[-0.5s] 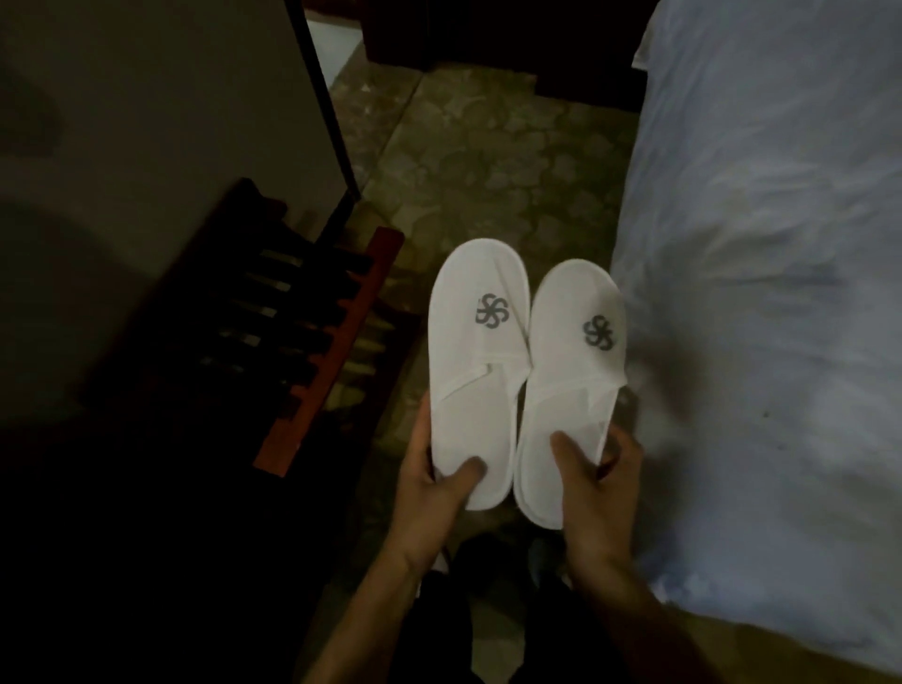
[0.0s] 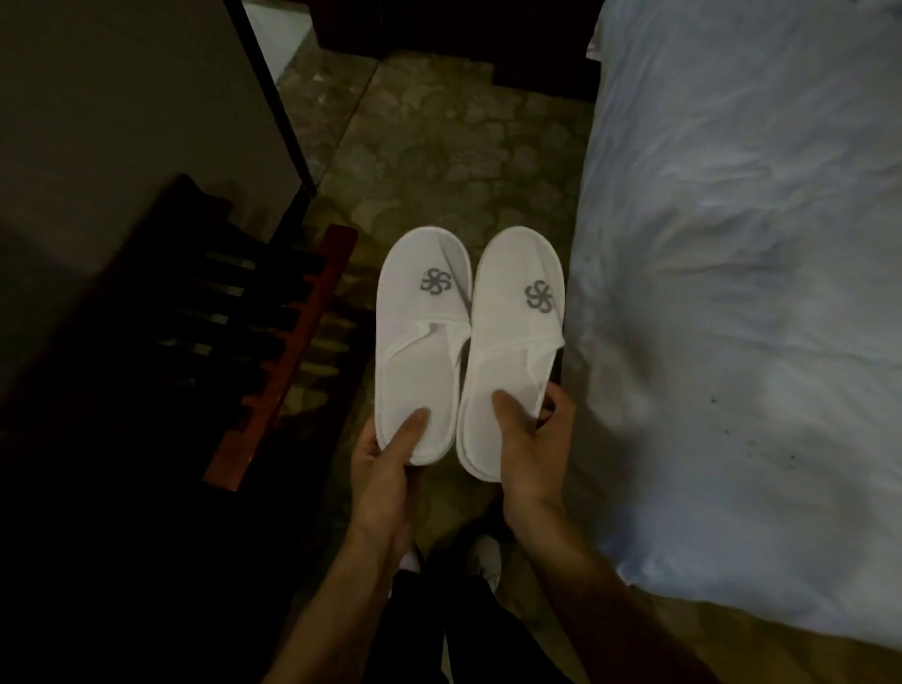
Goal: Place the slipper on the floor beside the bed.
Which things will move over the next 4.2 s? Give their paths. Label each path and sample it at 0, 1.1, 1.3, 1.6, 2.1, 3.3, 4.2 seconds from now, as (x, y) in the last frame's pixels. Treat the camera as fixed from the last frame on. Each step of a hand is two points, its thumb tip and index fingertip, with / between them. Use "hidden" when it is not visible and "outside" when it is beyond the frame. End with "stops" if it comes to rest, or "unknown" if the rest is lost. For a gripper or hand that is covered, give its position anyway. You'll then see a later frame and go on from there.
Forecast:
white slipper with flower logo: (421, 344) (457, 328) (437, 310) (416, 295) (418, 334) (499, 404) (509, 456)
white slipper with flower logo: (510, 351) (507, 370) (481, 361) (449, 359) (440, 403) (454, 418) (461, 454)
left hand: (430, 417)/(419, 394) (465, 384)/(422, 359) (437, 364)/(401, 342) (400, 354)/(371, 317) (384, 383)/(371, 351) (463, 446)/(443, 437) (463, 465)/(450, 444)
right hand: (496, 393)/(536, 383) (484, 398)/(519, 401) (482, 367)/(532, 365) (500, 276)/(537, 265) (497, 314)/(505, 325) (525, 438)/(534, 443) (494, 488)/(489, 497)

